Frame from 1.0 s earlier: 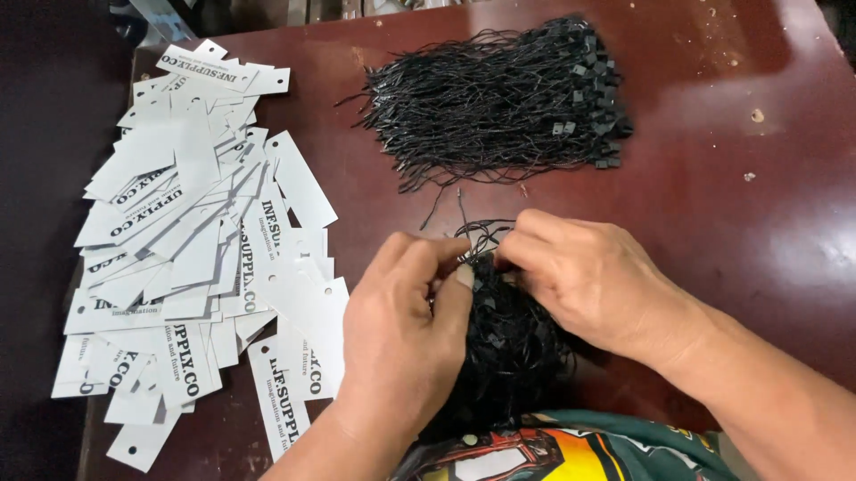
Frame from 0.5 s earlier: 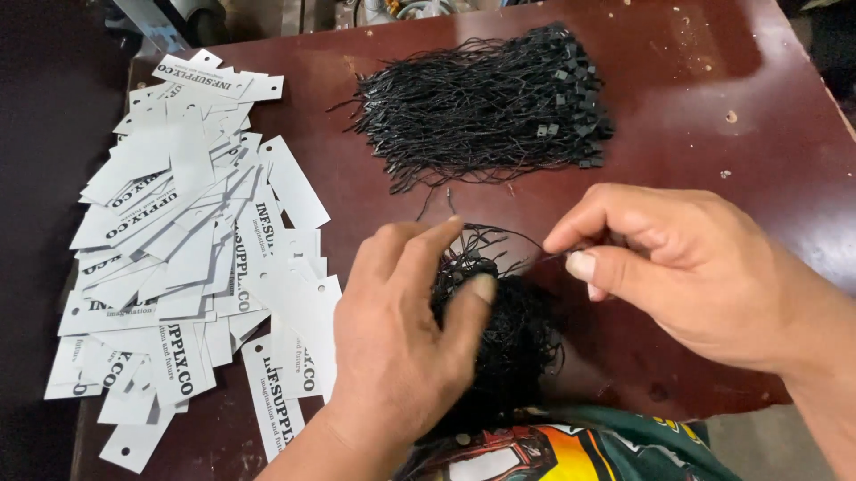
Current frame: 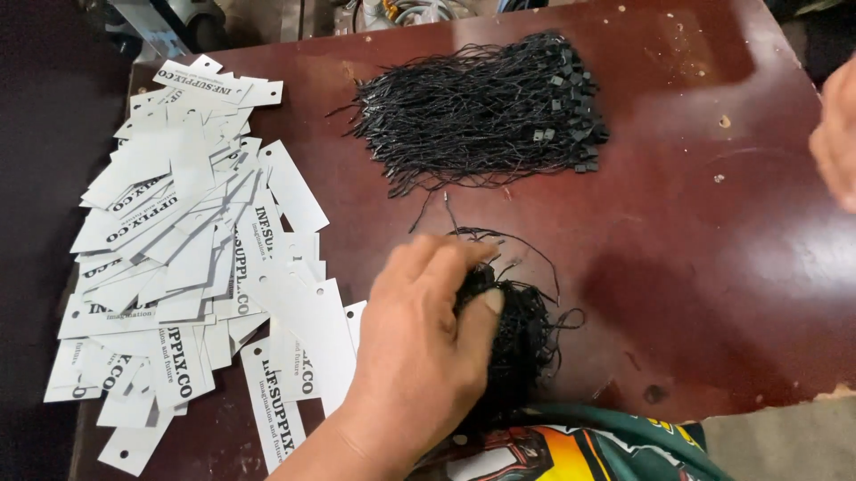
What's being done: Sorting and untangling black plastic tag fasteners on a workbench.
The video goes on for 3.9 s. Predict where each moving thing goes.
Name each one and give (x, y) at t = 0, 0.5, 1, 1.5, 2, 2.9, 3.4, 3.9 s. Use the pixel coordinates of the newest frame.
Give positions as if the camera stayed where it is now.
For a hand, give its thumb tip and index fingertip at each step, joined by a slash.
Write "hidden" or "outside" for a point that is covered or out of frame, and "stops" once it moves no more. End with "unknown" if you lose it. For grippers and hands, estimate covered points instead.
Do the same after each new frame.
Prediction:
black string tag fastener: (560, 250) (596, 239) (595, 225) (503, 144) (501, 129) (489, 135) hidden hidden
left hand: (507, 299)/(489, 242) (562, 263)/(548, 196) (580, 254)/(577, 232) (395, 155)/(400, 169) (384, 131)/(384, 146) (373, 145)/(374, 150) (362, 151)/(357, 124) (474, 311)/(471, 282)
right hand: (788, 217)/(819, 199) (604, 235)/(587, 212) (604, 201)/(586, 186) (615, 108)/(625, 113) (607, 112)/(616, 92) (592, 110)/(596, 102) (620, 118)/(616, 98) (550, 306)/(530, 293)

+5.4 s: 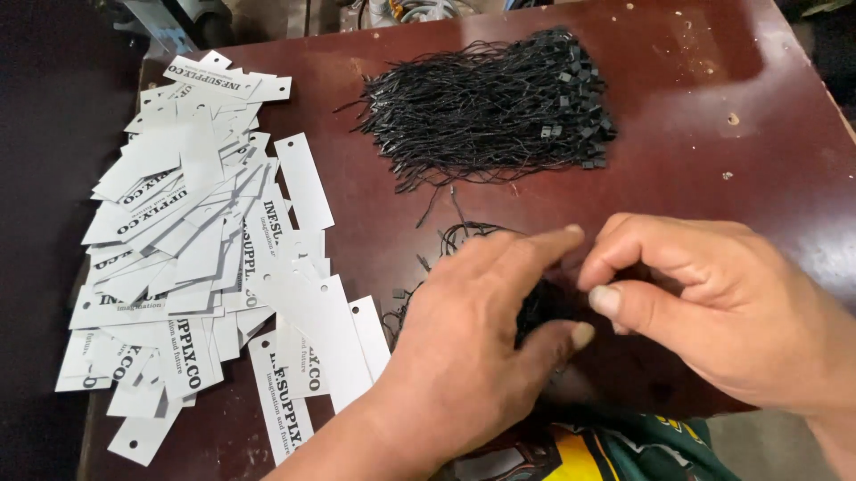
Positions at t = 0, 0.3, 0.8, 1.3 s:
black string tag fastener: (572, 293) (604, 258) (679, 201) (634, 253)
left hand: (581, 333)/(572, 236) (508, 286)/(504, 302) (536, 289)/(542, 296) (635, 305)/(611, 259)
right hand: (602, 291)/(590, 291) (713, 227)/(699, 214) unknown

